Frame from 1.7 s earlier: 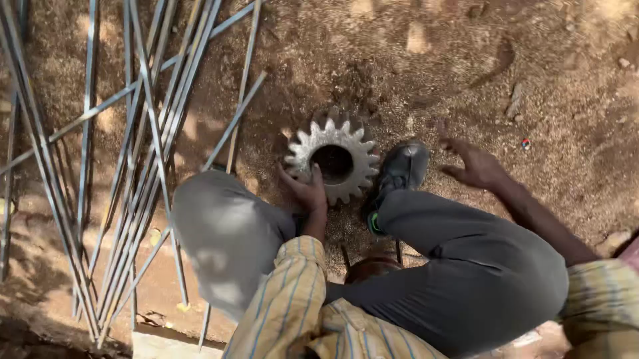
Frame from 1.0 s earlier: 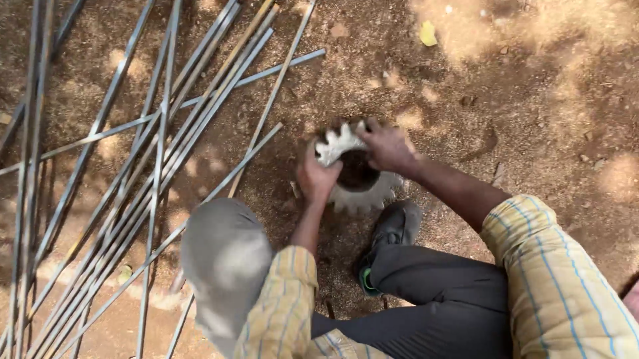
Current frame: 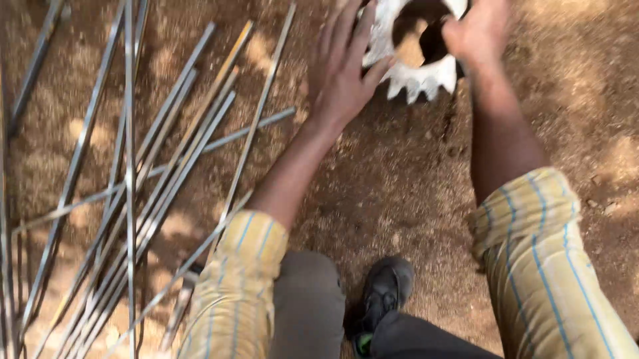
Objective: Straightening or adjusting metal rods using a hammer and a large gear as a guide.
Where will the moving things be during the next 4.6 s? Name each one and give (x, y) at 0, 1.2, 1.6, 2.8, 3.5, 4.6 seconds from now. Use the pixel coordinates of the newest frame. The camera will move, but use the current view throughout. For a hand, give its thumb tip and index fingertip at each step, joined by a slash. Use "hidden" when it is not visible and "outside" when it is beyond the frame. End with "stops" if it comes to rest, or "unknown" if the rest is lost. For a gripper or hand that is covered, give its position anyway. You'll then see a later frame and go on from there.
large metal gear: (419, 40) (415, 149) stops
metal-handled hammer: (180, 307) (180, 307) (180, 307) (213, 249) outside (435, 120)
long square steel rod: (183, 270) (183, 270) (183, 270) (183, 270) (183, 270) (260, 163)
left hand: (387, 60)/(361, 10) (359, 121)/(335, 92) (161, 271)/(162, 270) (205, 313)/(191, 302) outside (217, 216)/(203, 210)
right hand: (467, 20)/outside (536, 186)/(556, 135) (528, 213)/(515, 186) outside outside (415, 188)/(420, 186)

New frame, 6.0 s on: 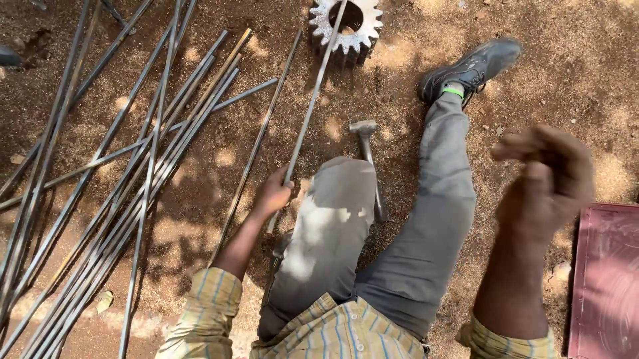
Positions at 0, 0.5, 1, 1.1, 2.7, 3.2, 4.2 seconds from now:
metal-handled hammer: (369, 165) (369, 165) (369, 165) (369, 165) (369, 165) (369, 165) (361, 130)
long square steel rod: (313, 105) (319, 132) (319, 132) (319, 132) (317, 86) (417, 46) outside

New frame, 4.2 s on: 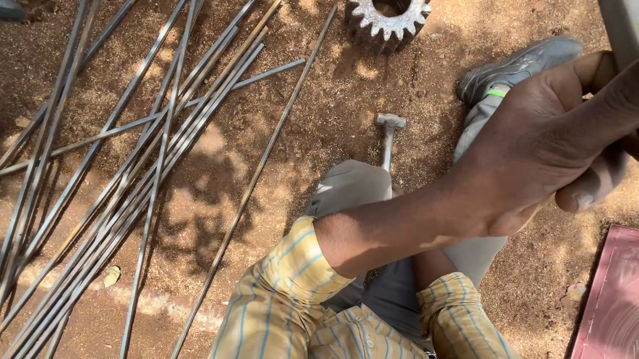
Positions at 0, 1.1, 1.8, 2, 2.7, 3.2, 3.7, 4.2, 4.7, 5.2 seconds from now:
metal-handled hammer: (387, 150) (396, 24) (419, 42) (412, 49) (431, 47) (426, 45) outside (406, 17) (432, 26) (415, 56)
long square steel rod: (621, 30) (349, 84) (344, 87) (356, 74) outside (504, 47) (358, 61) (363, 64) (364, 77) (455, 49)
left hand: (611, 87)/(625, 139) (306, 184)/(310, 194) (290, 197)/(292, 210) (317, 165)/(326, 169) outside (462, 130)/(479, 171) (325, 144)/(327, 153) (331, 141)/(332, 152) (314, 176)/(317, 186) (436, 150)/(454, 168)
right hand: (375, 189)/(376, 185) (422, 70)/(428, 63) (430, 94)/(436, 89) (425, 98)/(428, 101) (423, 99)/(424, 101) (419, 99)/(414, 120) (471, 72)/(449, 86) (424, 73)/(422, 88) (437, 76)/(434, 96) (425, 104)/(424, 122)

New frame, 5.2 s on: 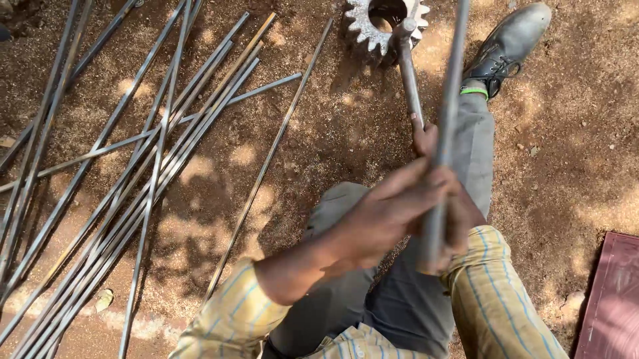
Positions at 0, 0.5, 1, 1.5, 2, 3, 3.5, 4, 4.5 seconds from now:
metal-handled hammer: (409, 78) (415, 78) (421, 90) (434, 69) (486, 41) (429, 67) (342, 37) (404, 72) (464, 49)
long square steel rod: (451, 90) (611, 28) (405, 94) (345, 106) (377, 61) (310, 132) (339, 167) (282, 132) (319, 135)
left hand: (432, 176)/(449, 192) (597, 146)/(637, 176) (371, 168)/(382, 198) (289, 213)/(289, 233) (351, 111)/(354, 118) (297, 148)/(294, 153) (374, 49)/(334, 67) (335, 76)/(330, 31) (298, 175)/(298, 169)
right hand: (417, 117)/(417, 133) (417, 124)/(414, 138) (423, 122)/(414, 141) (431, 112)/(417, 131) (464, 75)/(446, 89) (429, 109)/(431, 130) (322, 61)/(321, 116) (408, 116)/(405, 133) (453, 93)/(435, 110)

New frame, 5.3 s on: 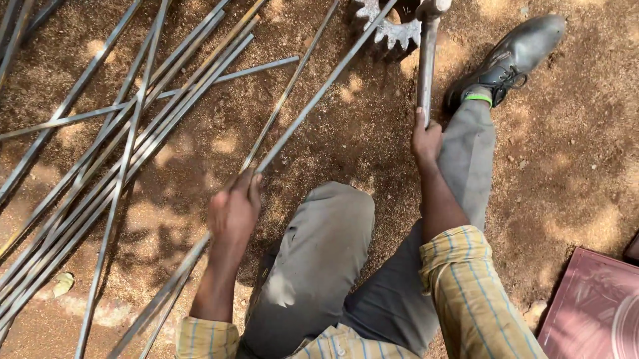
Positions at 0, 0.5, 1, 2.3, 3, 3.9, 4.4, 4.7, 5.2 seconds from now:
metal-handled hammer: (426, 62) (407, 45) (424, 64) (439, 58) (401, 117) (396, 119) (396, 107) (404, 120) (487, 49)
long square steel rod: (288, 135) (383, 194) (286, 140) (314, 139) (360, 59) outside (531, 88) (360, 72) (343, 96)
left hand: (253, 178)/(249, 171) (391, 69)/(366, 60) (261, 175)/(260, 161) (197, 301)/(198, 285) (314, 141)/(318, 148) outside (552, 95)/(567, 114) (316, 155)/(317, 155) (278, 207)/(279, 208)
right hand: (417, 106)/(415, 126) (399, 66)/(365, 117) (424, 109)/(403, 124) (433, 99)/(425, 122) (403, 155)/(399, 172) (396, 158)/(396, 173) (399, 156)/(394, 172) (405, 151)/(396, 169) (465, 82)/(448, 87)

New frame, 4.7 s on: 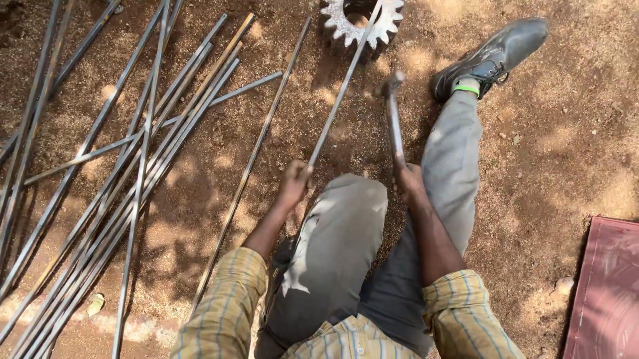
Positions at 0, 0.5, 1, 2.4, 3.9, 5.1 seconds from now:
metal-handled hammer: (394, 122) (451, 40) (463, 21) (376, 84) (399, 121) (409, 131)
long square steel rod: (344, 85) (334, 110) (330, 120) (306, 72) (336, 104) outside
left hand: (311, 168)/(312, 168) (287, 224)/(289, 224) (272, 250)/(277, 251) (201, 199)/(171, 182) (315, 191)/(331, 202) outside
right hand: (399, 151)/(394, 170) (432, 74)/(421, 82) (452, 43)/(435, 58) (360, 119)/(365, 124) (394, 160)/(398, 157) (415, 173)/(408, 163)

